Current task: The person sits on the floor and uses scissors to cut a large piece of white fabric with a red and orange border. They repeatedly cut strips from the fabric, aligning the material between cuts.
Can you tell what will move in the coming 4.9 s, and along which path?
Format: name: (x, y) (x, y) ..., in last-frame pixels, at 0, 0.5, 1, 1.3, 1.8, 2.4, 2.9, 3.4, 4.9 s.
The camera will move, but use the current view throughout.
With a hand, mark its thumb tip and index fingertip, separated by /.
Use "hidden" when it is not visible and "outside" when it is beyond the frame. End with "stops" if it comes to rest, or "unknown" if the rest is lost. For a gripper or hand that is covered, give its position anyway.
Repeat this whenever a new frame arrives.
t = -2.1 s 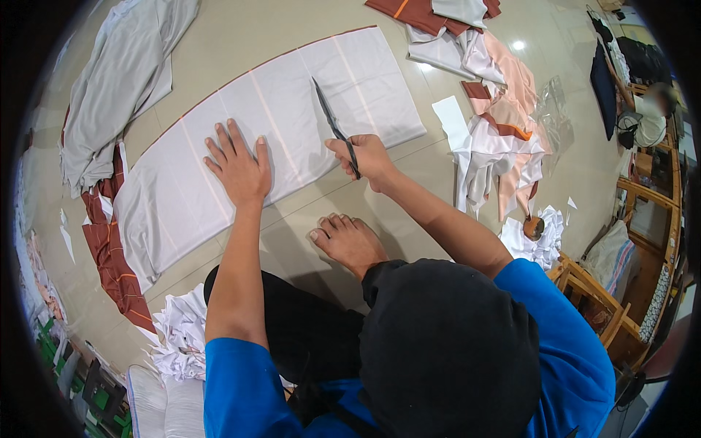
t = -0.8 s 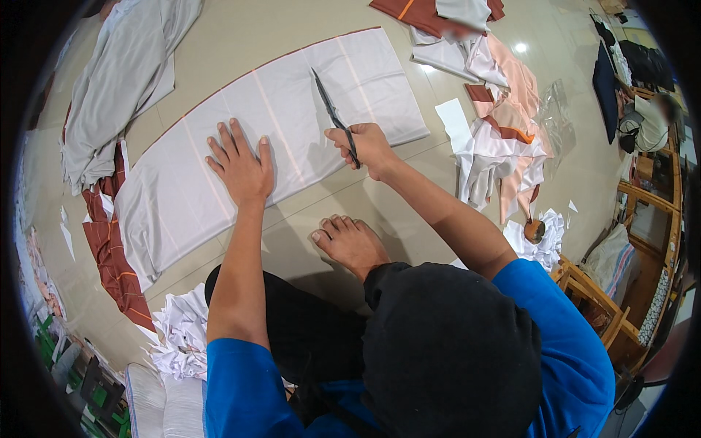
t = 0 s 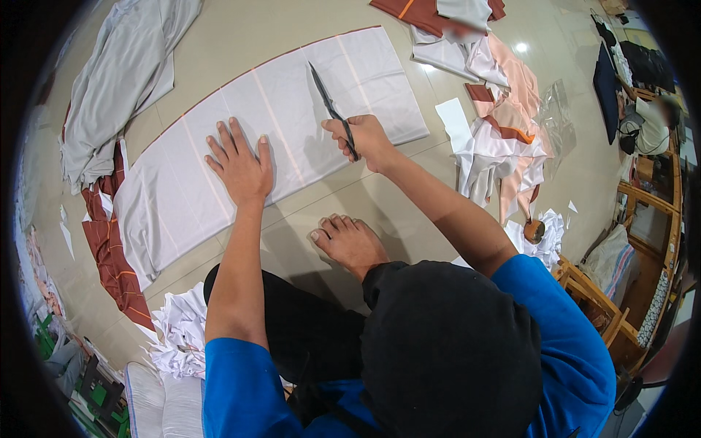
black tailor's scissors: (332, 112) (332, 109) (328, 99) (328, 99) (327, 93) (326, 92) (327, 90) (325, 86) (396, 37)
small white fabric piece: hidden hidden hidden hidden hidden (387, 89) (387, 89) (387, 89) (375, 75)
right hand: (323, 124)/(337, 137) (322, 122)/(337, 134) (320, 112)/(335, 124) (321, 114)/(334, 124) (318, 105)/(332, 118) (318, 105)/(331, 116) (318, 102)/(331, 113) (317, 98)/(330, 109) (405, 60)/(406, 52)

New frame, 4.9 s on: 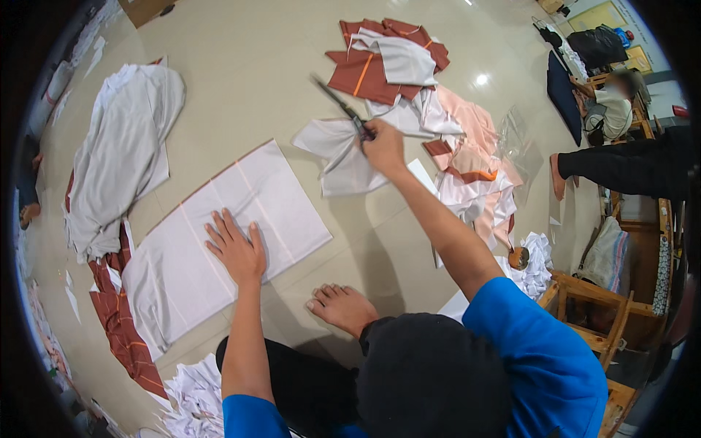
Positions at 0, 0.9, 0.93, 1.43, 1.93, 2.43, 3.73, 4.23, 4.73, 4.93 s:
black tailor's scissors: (353, 116) (254, 183) (254, 183) (329, 137) (319, 107) (320, 108) (297, 153) (338, 202) (361, 176) (416, 181)
large white and red striped fabric: (203, 252) (191, 275) (187, 277) (244, 241) (247, 240) (247, 237) (250, 237) (233, 244) (212, 254) (220, 253)
small white fabric piece: (340, 155) (399, 61) stops
left hand: (252, 225)/(222, 211) (222, 227)/(196, 213) (217, 229)/(191, 215) (223, 215)/(209, 198) (212, 204)/(209, 201) (215, 199)/(213, 194) (243, 224)/(239, 218) (228, 249)/(204, 226) (190, 289)/(184, 284) (193, 332)/(189, 323)
right hand: (364, 136)/(364, 128) (276, 195)/(274, 176) (277, 195)/(275, 175) (333, 155)/(345, 135) (338, 126)/(340, 109) (341, 120)/(338, 109) (314, 168)/(312, 150) (362, 198)/(356, 187) (382, 186)/(379, 172) (418, 201)/(420, 187)

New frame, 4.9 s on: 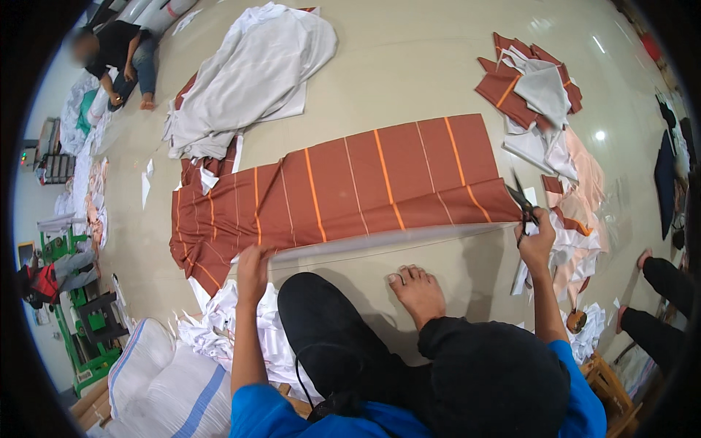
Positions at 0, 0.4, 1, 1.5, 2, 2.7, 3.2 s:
black tailor's scissors: (525, 205) (506, 150) (475, 129) (476, 128) (477, 124) stops
large white and red striped fabric: (329, 197) (358, 207) (361, 203) (361, 200) stops
left hand: (264, 258)/(264, 248) (247, 225)/(247, 224) (255, 207)/(254, 208) (253, 195)/(250, 197) (255, 195)/(253, 196) (255, 194)/(246, 193) (346, 226)/(331, 186)
right hand: (520, 223)/(526, 212) (508, 172)/(516, 160) (486, 150)/(488, 135) stops

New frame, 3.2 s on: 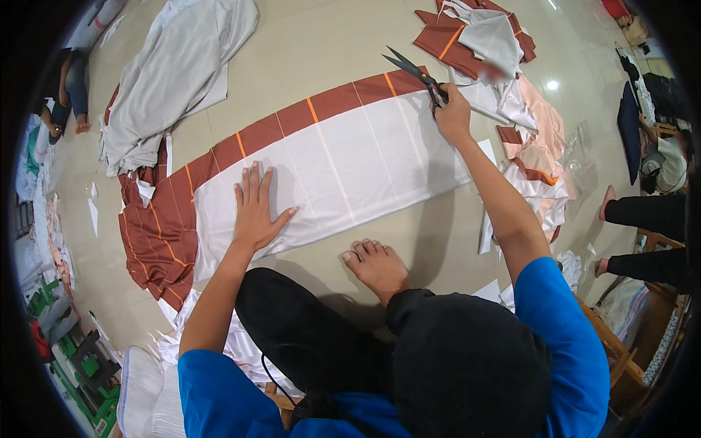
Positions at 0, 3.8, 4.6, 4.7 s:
black tailor's scissors: (424, 79) (410, 236) stops
large white and red striped fabric: (301, 175) (287, 175) stops
left hand: (291, 208)/(269, 169) (351, 173)/(318, 147) stops
right hand: (431, 101)/(440, 89) (406, 258)/(417, 272) stops

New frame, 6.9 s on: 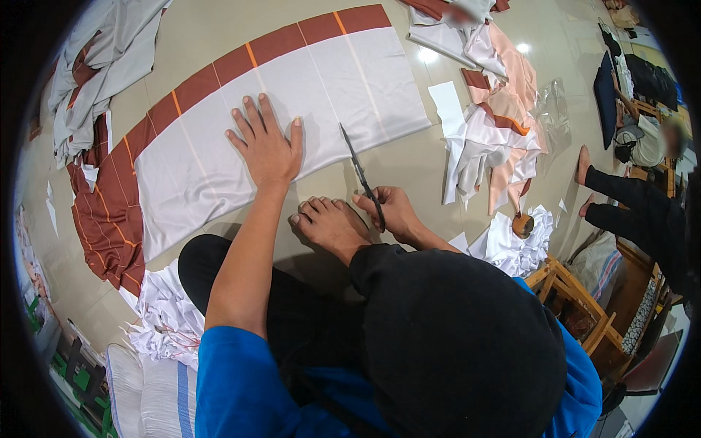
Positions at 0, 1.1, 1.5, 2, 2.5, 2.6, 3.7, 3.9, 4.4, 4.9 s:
black tailor's scissors: (360, 173) (357, 165) (353, 155) (351, 152) (350, 147) (349, 145) (343, 127) (342, 127) (340, 121) (338, 115)
right hand: (356, 197)/(374, 210) (350, 188)/(368, 200) (346, 175)/(363, 190) (345, 173)/(364, 187) (341, 168)/(361, 182) (341, 166)/(360, 181) (330, 144)/(350, 165) (329, 140)/(349, 163) unknown

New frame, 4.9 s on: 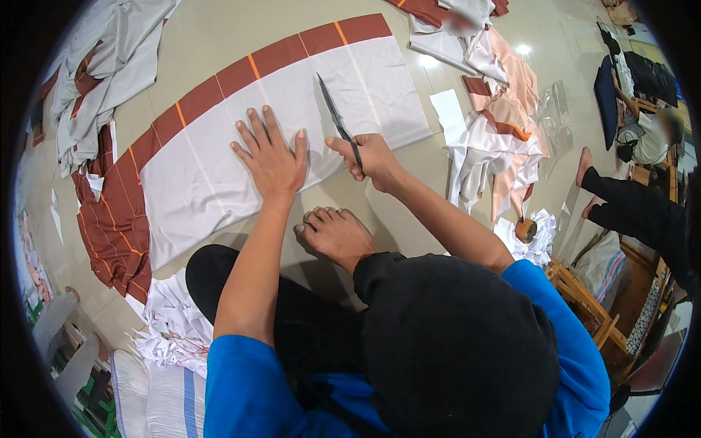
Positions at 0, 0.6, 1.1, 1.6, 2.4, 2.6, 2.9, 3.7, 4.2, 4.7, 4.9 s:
black tailor's scissors: (340, 126) (335, 120) (331, 113) (329, 108) (325, 102) (324, 95) (324, 93) (322, 87) (319, 79) stops
right hand: (328, 142)/(348, 162) (322, 132)/(342, 148) (318, 130)/(339, 141) (316, 121)/(336, 133) (313, 115)/(333, 126) (312, 111)/(332, 121) (310, 108)/(330, 119) (308, 104)/(329, 113) (306, 93)/(325, 104) stops

